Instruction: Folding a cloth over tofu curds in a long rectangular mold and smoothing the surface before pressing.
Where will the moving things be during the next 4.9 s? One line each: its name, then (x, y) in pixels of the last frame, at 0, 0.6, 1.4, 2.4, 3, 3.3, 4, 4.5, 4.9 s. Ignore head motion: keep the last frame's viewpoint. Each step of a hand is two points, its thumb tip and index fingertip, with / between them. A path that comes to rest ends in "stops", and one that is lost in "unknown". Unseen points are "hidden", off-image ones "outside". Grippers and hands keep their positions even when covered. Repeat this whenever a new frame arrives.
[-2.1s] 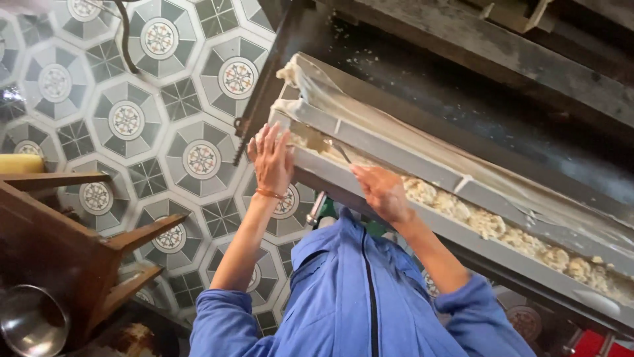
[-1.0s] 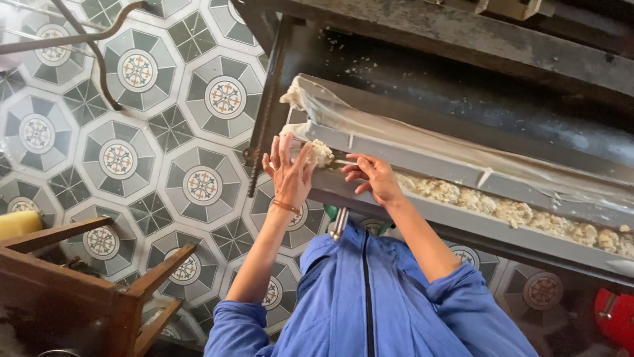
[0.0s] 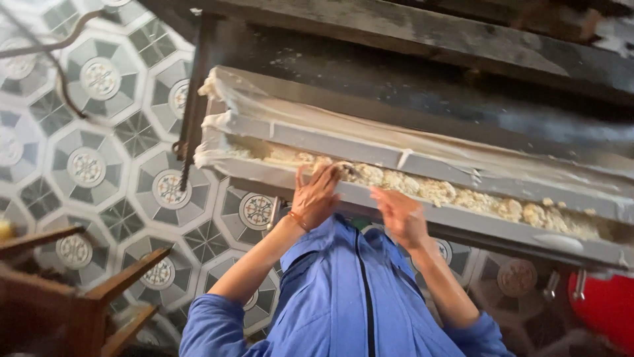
metal spoon: (359, 179) (285, 151) (340, 169) (539, 221) (449, 176) (317, 151) (288, 152) (299, 159) (371, 171)
left hand: (337, 194)/(338, 171) (255, 178)/(251, 164) (317, 170)/(322, 157) (461, 214)/(474, 203) (322, 184)/(320, 162) (265, 181)/(244, 162) (255, 189)/(241, 168) (252, 185)/(242, 168) (292, 184)/(287, 167)
right hand: (377, 197)/(369, 187) (303, 166)/(296, 159) (367, 179)/(357, 173) (561, 245)/(553, 234) (493, 188)/(480, 180) (350, 159)/(341, 151) (304, 165)/(295, 159) (321, 162)/(314, 158) (400, 180)/(391, 175)

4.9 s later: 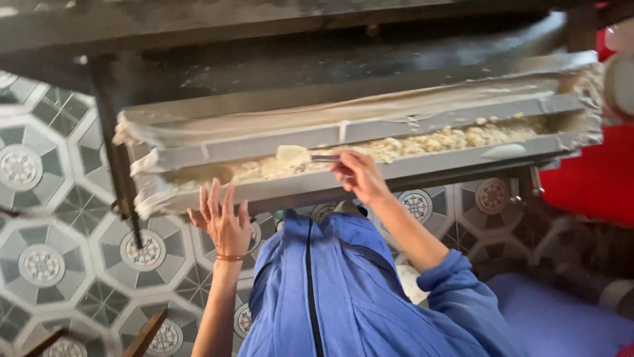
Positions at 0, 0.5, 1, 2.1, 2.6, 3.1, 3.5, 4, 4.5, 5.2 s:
metal spoon: (314, 158) (496, 142) (522, 134) (494, 140) (514, 133) (498, 125) (404, 101) (298, 74) (299, 68) (299, 59)
white cheesecloth liner: (367, 167) (367, 167) (367, 167) (367, 167) (367, 167) (367, 167) (367, 167) (318, 163) (314, 161) (356, 153)
left hand: (245, 201)/(232, 187) (322, 175)/(319, 159) (399, 167)/(399, 151) (385, 176)/(381, 163) (379, 181)/(375, 169) (363, 180)/(360, 168) (261, 190)/(262, 177) (210, 153)/(201, 148) (213, 144)/(208, 144) (186, 174)/(185, 175)
right hand: (343, 156)/(334, 154) (519, 148)/(506, 145) (527, 149)/(521, 144) (506, 164)/(500, 158) (523, 160)/(517, 153) (518, 152)/(512, 146) (519, 142)/(516, 127) (322, 73)/(310, 70) (317, 71)/(304, 61) (288, 149)/(286, 146)

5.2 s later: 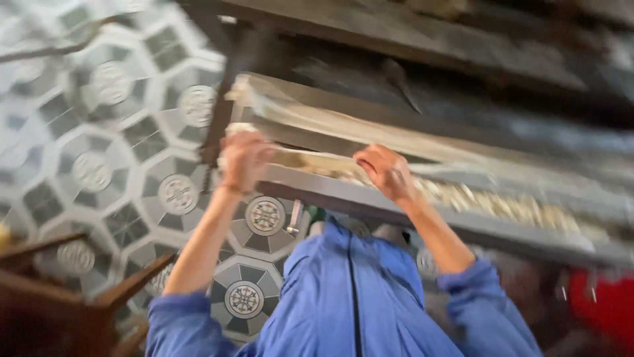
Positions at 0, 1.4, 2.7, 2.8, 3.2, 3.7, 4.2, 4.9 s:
white cheesecloth liner: (416, 190) (422, 199) (439, 205) (445, 205) (433, 206) (423, 203) (412, 203) (419, 206)
left hand: (268, 149)/(268, 150) (258, 191)/(259, 193) (255, 176)/(259, 178) (249, 180)/(256, 182) (234, 175)/(234, 176) (248, 189)/(249, 197) (291, 188)/(283, 193) (296, 189)/(296, 187)
right hand: (360, 162)/(359, 159) (431, 207)/(436, 193) (564, 244)/(570, 232) (598, 247)/(601, 240) (608, 229)/(610, 226) (595, 224)/(600, 216) (349, 209)/(340, 201) (345, 202)/(346, 202)

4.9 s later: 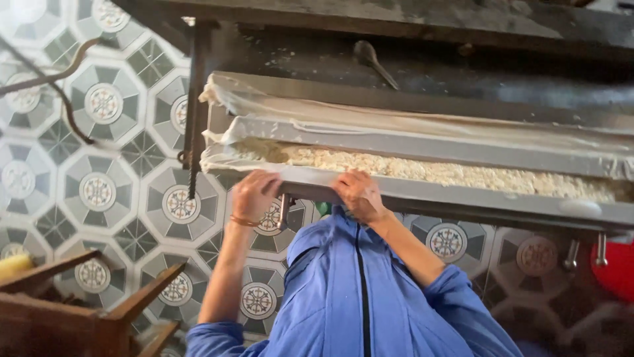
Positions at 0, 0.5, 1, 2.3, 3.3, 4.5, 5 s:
white cheesecloth liner: (411, 183) (437, 177) (438, 166) (437, 171) (452, 168) (397, 181) (341, 171)
left hand: (282, 179)/(281, 177) (271, 162)/(269, 164) (255, 161)/(256, 163) (272, 130)/(268, 131) (250, 144)/(249, 144) (214, 164)/(208, 166) (208, 170)/(208, 166)
right hand: (333, 187)/(334, 187) (433, 182)/(434, 183) (623, 205)/(625, 201) (434, 210)/(435, 181) outside (227, 158)/(211, 142) (231, 122)/(216, 123)

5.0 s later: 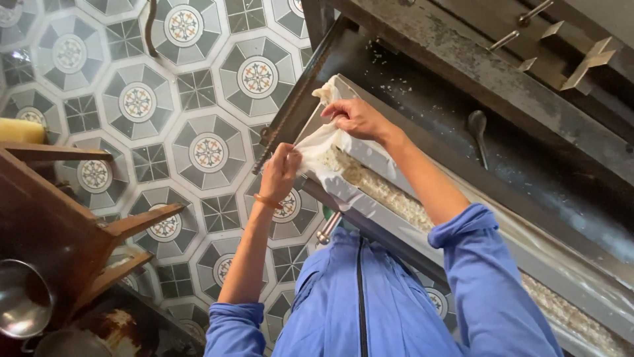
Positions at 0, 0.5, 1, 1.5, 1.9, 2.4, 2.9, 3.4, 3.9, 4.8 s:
white cheesecloth liner: (421, 220) (473, 258) (475, 259) (462, 247) (464, 254) (463, 252) (456, 240) (473, 258) (482, 257) (425, 218)
left hand: (297, 156)/(297, 153) (414, 240)/(417, 237) (390, 204)/(377, 177) (415, 216)/(396, 186) (428, 235)/(417, 204) (418, 220)/(408, 199) (369, 158)/(370, 145) (378, 174)/(376, 174) (376, 164)/(377, 160) (357, 197)/(359, 183)
right hand: (339, 123)/(324, 117) (425, 227)/(401, 207) (421, 220)/(429, 220) (430, 222)/(432, 222) (434, 219)/(433, 219) (424, 210)/(420, 204) (415, 173)/(412, 160) (407, 192)/(409, 190) (431, 192)/(425, 180) (425, 228)/(423, 226)

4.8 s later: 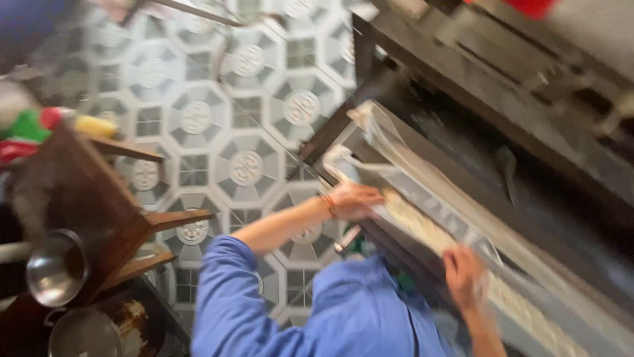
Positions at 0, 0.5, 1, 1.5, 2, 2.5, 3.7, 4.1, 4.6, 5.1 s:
white cheesecloth liner: (446, 243) (482, 276) (497, 288) (495, 290) (524, 314) (511, 311) (416, 227) (422, 239) (460, 268) (482, 280)
left hand: (380, 213)/(384, 201) (384, 174)/(379, 172) (377, 178)/(373, 180) (350, 192)/(355, 194) (347, 174)/(346, 178) (311, 196)/(306, 180) (318, 172)/(315, 172) (336, 177)/(332, 167) (442, 258)/(454, 245) (407, 219)/(394, 195)
right hand: (445, 255)/(443, 253) (431, 225)/(434, 219) (426, 267)/(439, 251) (457, 277)/(455, 275) outside outside (355, 133)/(346, 126) (369, 148)/(370, 143) (448, 245)/(437, 242) (450, 252)/(449, 250)

